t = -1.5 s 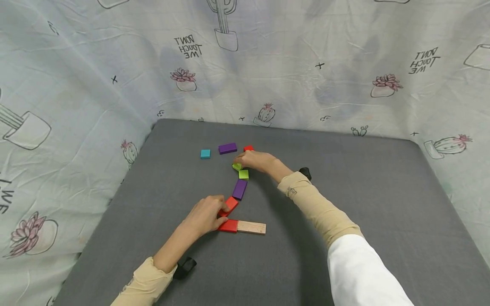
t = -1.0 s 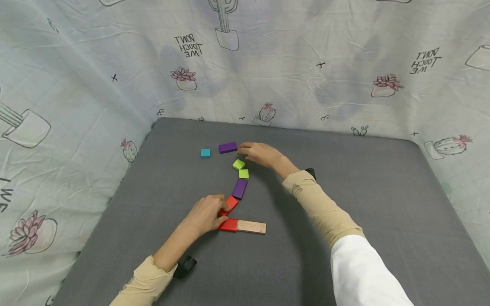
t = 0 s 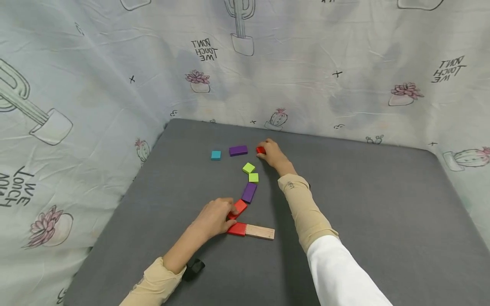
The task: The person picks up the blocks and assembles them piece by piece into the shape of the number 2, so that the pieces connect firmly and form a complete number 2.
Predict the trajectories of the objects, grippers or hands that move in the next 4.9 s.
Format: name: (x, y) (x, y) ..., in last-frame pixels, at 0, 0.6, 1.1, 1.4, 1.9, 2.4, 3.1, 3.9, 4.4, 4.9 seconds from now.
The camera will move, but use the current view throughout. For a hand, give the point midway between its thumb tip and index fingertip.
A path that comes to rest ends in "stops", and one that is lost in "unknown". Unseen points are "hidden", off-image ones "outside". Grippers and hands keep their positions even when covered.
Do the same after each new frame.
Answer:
small red square block: (261, 150) (275, 143) (271, 140) (261, 142) (243, 149) (234, 161) (235, 169) stops
right hand: (255, 151) (271, 142) (267, 139) (257, 142) (239, 150) (229, 164) (229, 172) (232, 171) (239, 155) (271, 137)

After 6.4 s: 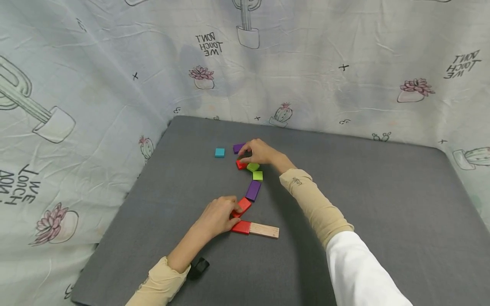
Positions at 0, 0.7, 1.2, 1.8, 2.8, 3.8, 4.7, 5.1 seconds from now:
purple rectangular block: (240, 148) (243, 149) (241, 142) (220, 161) (225, 174) stops
right hand: (238, 158) (240, 148) (236, 143) (215, 162) (220, 176) (226, 174) stops

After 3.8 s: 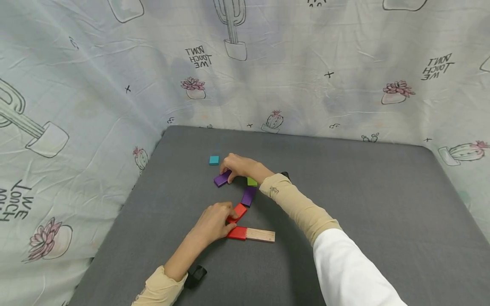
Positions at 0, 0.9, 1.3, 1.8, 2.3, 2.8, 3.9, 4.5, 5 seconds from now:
small teal square block: (214, 160) (214, 160) (214, 160) (214, 160) (214, 160) (214, 160) (226, 140) (213, 152) (202, 178)
right hand: (220, 180) (219, 179) (219, 179) (222, 148) (235, 136) (210, 153) (222, 141) (208, 153) (196, 180)

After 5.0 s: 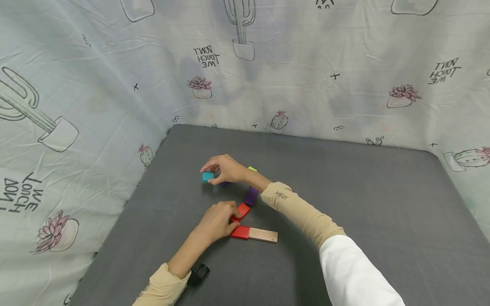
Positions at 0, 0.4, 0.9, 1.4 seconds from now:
small teal square block: (207, 177) (207, 190) (213, 192) (216, 189)
right hand: (202, 178) (202, 192) (208, 193) (209, 190)

